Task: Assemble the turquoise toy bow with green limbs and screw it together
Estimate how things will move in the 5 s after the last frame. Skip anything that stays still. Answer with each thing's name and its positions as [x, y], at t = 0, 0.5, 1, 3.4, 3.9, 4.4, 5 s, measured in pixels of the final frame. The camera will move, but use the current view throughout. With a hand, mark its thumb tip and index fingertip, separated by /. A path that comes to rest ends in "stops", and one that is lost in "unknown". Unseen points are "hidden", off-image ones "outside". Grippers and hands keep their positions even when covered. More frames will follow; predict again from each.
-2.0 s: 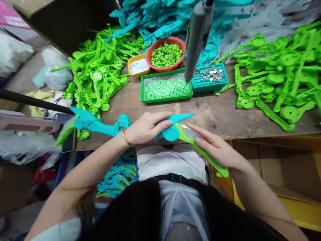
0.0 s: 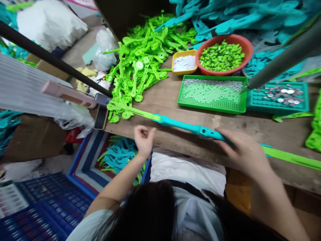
turquoise toy bow with green limbs: [203, 131] [240, 148] [229, 141] [128, 128] [132, 125] [135, 123] [144, 120]
left hand: [156, 127]/[149, 126] [160, 134]/[159, 126] [154, 132]/[156, 123] [127, 128]/[126, 119] [131, 127]/[129, 118] [134, 127]/[132, 116] [144, 121]/[140, 111]
right hand: [218, 141]/[215, 130] [162, 132]/[163, 129] [159, 129]/[159, 127] [183, 65]/[186, 62] [181, 62]/[184, 64] [185, 56]/[189, 58] [158, 84]/[166, 84]

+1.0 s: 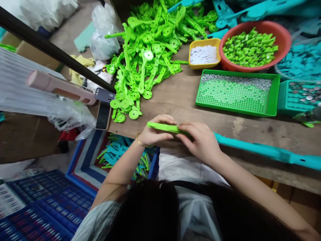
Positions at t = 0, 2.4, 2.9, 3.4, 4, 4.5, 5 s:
turquoise toy bow with green limbs: [286, 157] [139, 131] [143, 127] [147, 125] [158, 121] [164, 126] [170, 131]
left hand: [175, 137]/[176, 126] [139, 131]/[135, 120] [144, 130]/[139, 118] [147, 129]/[142, 116] [160, 124]/[152, 111] [166, 129]/[159, 116] [171, 135]/[166, 120]
right hand: [179, 133]/[178, 130] [199, 57]/[202, 53] [198, 52]/[201, 56] [205, 46]/[209, 47] [188, 80]/[197, 81] [180, 106]/[183, 109] [188, 111]/[192, 112]

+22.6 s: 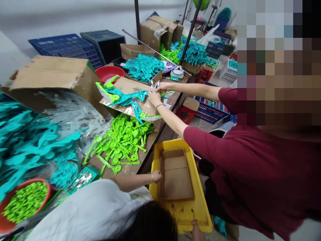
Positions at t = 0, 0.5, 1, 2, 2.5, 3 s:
yellow plastic bin holding a cardboard tray: hidden [178, 184] [179, 184] [179, 181] outside outside

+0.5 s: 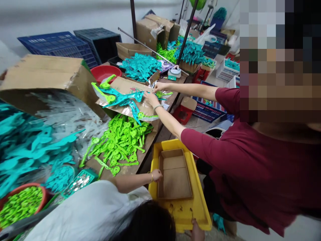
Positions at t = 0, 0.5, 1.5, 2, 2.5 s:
yellow plastic bin holding a cardboard tray: [177, 183] [178, 184] [178, 180] outside outside

